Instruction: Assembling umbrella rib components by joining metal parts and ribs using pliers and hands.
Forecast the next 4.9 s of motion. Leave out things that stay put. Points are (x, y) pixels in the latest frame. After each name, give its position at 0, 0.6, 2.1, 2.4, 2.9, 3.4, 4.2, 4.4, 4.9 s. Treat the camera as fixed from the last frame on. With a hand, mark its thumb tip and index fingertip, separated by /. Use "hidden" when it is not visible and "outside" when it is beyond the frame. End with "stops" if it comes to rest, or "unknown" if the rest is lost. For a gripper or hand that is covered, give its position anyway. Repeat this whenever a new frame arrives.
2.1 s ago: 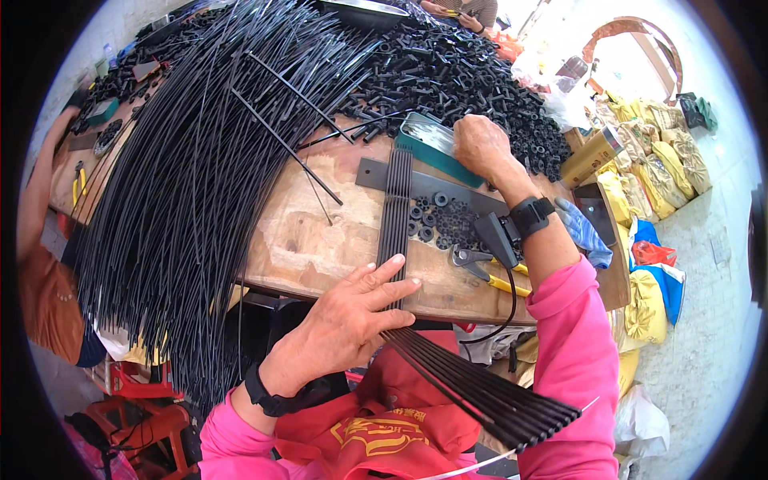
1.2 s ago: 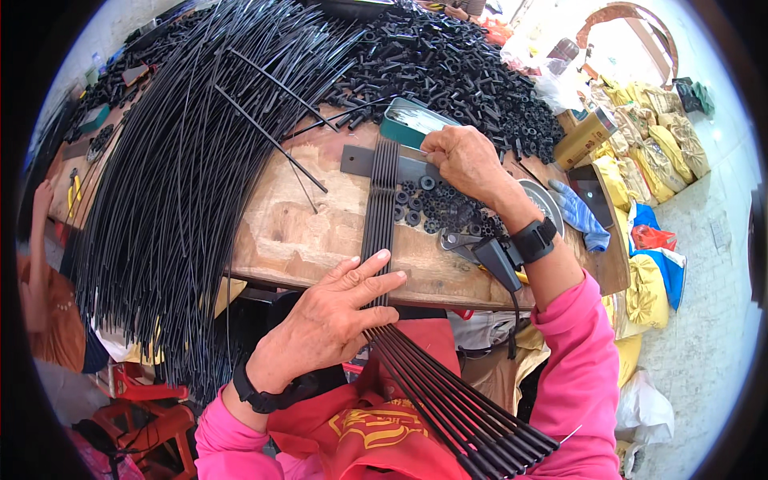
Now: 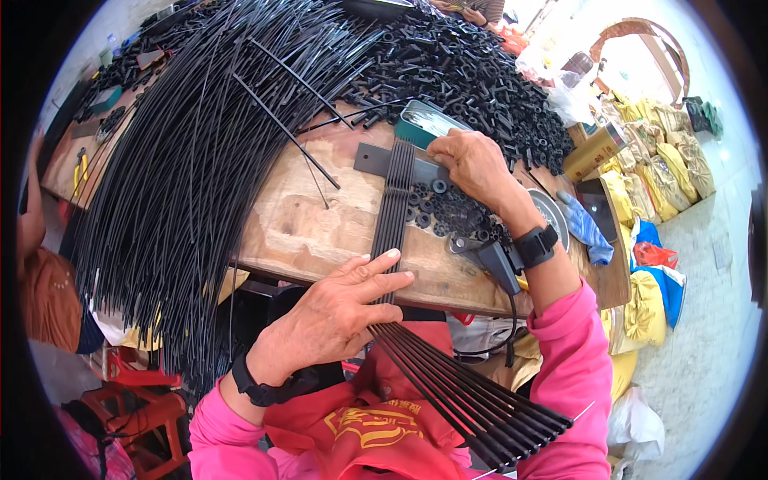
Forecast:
thin silver wire: hidden hidden hidden (451, 118) (433, 155) (431, 154) (426, 154) stops
left hand: (389, 330)/(394, 318) (378, 329)/(392, 318) (373, 331)/(396, 325) (376, 332)/(393, 324) (374, 335)/(391, 326) (360, 330)/(392, 327) (375, 335)/(388, 326) stops
right hand: (441, 155)/(436, 152) (450, 158)/(441, 149) (457, 128)/(455, 131) (461, 122)/(464, 127) (454, 162)/(451, 159) (455, 161)/(450, 161) (451, 160)/(447, 160) (452, 160)/(449, 160) (449, 158)/(441, 155)

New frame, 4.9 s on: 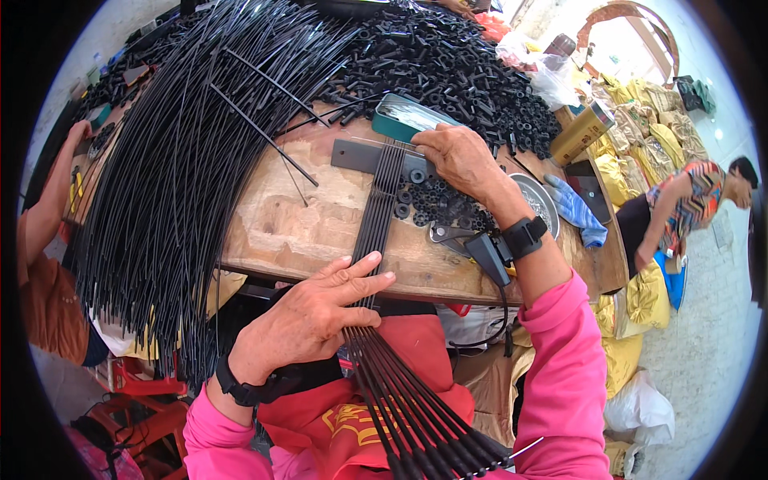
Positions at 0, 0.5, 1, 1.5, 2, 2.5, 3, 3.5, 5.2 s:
bundle of black umbrella ribs: (359, 313) (359, 312) (361, 309) (266, 323) (365, 315) (452, 341) (456, 347) (374, 327) (379, 330)
thin silver wire: (384, 144) (384, 144) (384, 144) (398, 263) (412, 393) (398, 362) (384, 329) (370, 295) (366, 302)
thin silver wire: (402, 145) (400, 145) (393, 143) (406, 239) (424, 401) (411, 365) (399, 329) (387, 295) (375, 305)
left hand: (355, 331)/(373, 322) (354, 332)/(372, 322) (356, 328)/(373, 317) (328, 438)/(335, 380) (310, 217)/(313, 209) (388, 324)/(400, 317) (449, 379)/(443, 330) (390, 304)/(398, 301) (390, 313)/(399, 310)
right hand: (428, 149)/(421, 146) (435, 150)/(422, 145) (410, 138)/(394, 131) (431, 197)/(409, 197) (431, 372)/(417, 369) (539, 325)/(509, 322) (466, 333)/(465, 328) (421, 326)/(421, 321) (462, 88)/(454, 84)

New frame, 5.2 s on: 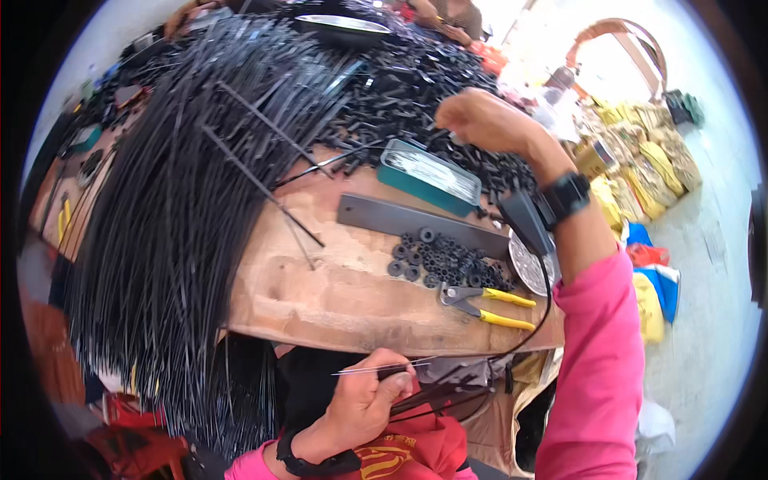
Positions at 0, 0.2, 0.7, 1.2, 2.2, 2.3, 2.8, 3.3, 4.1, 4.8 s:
bundle of black umbrella ribs: (390, 390) (374, 384) (369, 383) (381, 390) (372, 398) (369, 385) (366, 388) (365, 388) (368, 383) (373, 383)
thin silver wire: (378, 370) (356, 369) (350, 363) (359, 360) (348, 361) (356, 350) (371, 347) (378, 346) (379, 343) (388, 348)
thin silver wire: (384, 366) (362, 366) (356, 361) (362, 363) (354, 357) (359, 343) (368, 355) (374, 355) stops
black plastic runner sleeve: hidden hidden hidden (503, 186) (480, 220) (474, 262) (421, 332) (416, 341) (407, 339) (398, 339)
black plastic top notch cap: hidden hidden hidden hidden (511, 212) (513, 264) (463, 328) (457, 339) (445, 332) (462, 349)
left hand: (400, 373)/(409, 370) (384, 371)/(387, 372) (377, 368)/(380, 367) (388, 366)/(384, 365) (381, 376)/(376, 367) (379, 373)/(371, 358) (381, 373)/(372, 356) (387, 369)/(386, 351) (396, 366)/(394, 356) (397, 371)/(396, 352)
right hand: (464, 132)/(455, 127) (500, 147)/(489, 148) (523, 163)/(517, 153) (508, 187)/(498, 178) (481, 225)/(488, 219) (476, 260)/(477, 248) (429, 327)/(417, 305) (427, 333)/(412, 312) (408, 330)/(401, 317) (418, 362)/(420, 339)

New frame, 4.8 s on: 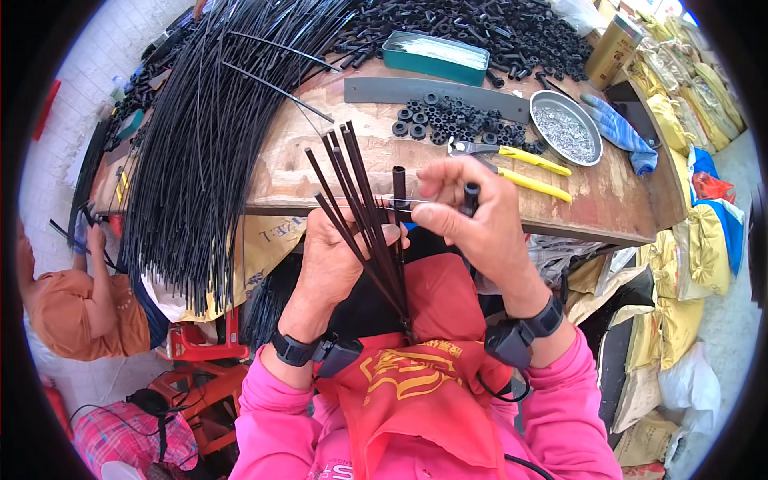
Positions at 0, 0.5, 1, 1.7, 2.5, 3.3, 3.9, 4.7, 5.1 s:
bundle of black umbrella ribs: (374, 240) (376, 236) (378, 237) (377, 240) (365, 254) stops
thin silver wire: (378, 210) (375, 205) (372, 208) (372, 205) (359, 195) (370, 189) (373, 187) (374, 192) (374, 196)
black plastic runner sleeve: (400, 192) (400, 188) (403, 189) (402, 196) (374, 188) (388, 185) (390, 187) (393, 194) (391, 198)
black plastic top notch cap: (469, 202) (455, 215) (449, 214) (447, 215) (466, 176) (385, 140) (388, 149) (393, 157) (392, 158)
left hand: (399, 227)/(401, 208) (402, 226)/(403, 207) (406, 231)/(396, 214) (392, 232)/(386, 215) (378, 216)/(398, 181) (391, 209)/(406, 187) (392, 209)/(407, 188) (393, 215)/(407, 193) (389, 215)/(401, 199)
right hand: (414, 209)/(422, 191) (412, 213)/(422, 206) (399, 223)/(407, 198) (401, 225)/(400, 205) (442, 130)/(431, 129) (388, 117)/(367, 122) (391, 144)/(366, 130) (401, 165)/(376, 133) (401, 231)/(407, 149)

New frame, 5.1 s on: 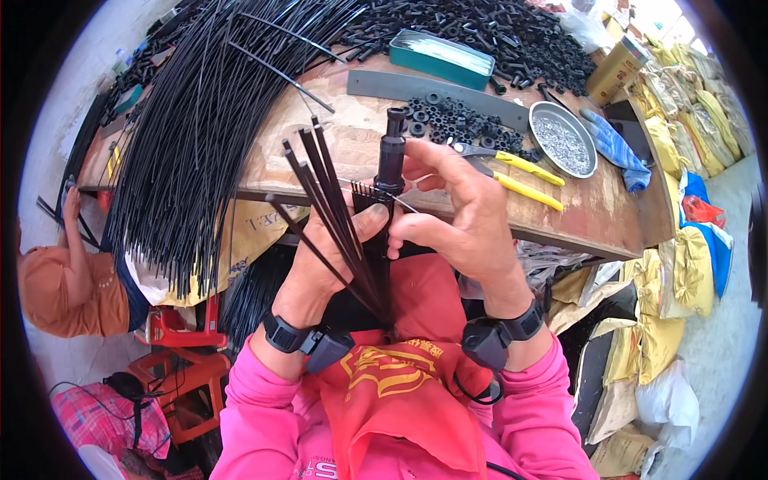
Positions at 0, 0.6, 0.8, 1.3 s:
bundle of black umbrella ribs: (360, 242) (359, 251) (356, 261) (358, 257)
thin silver wire: (386, 194) (392, 199) (397, 212) (401, 208)
thin silver wire: (370, 187) (372, 191) (373, 205) (377, 203)
black plastic runner sleeve: (386, 191) (390, 196) (396, 214) (395, 206)
black plastic top notch cap: (391, 151) (394, 156) (402, 168) (403, 163)
left hand: (384, 207)/(396, 193) (389, 213)/(405, 202) (391, 233)/(414, 221) (388, 223)/(411, 212)
right hand: (397, 223)/(408, 142) (392, 204)/(392, 179) (406, 215)/(407, 193) (422, 202)/(438, 201)

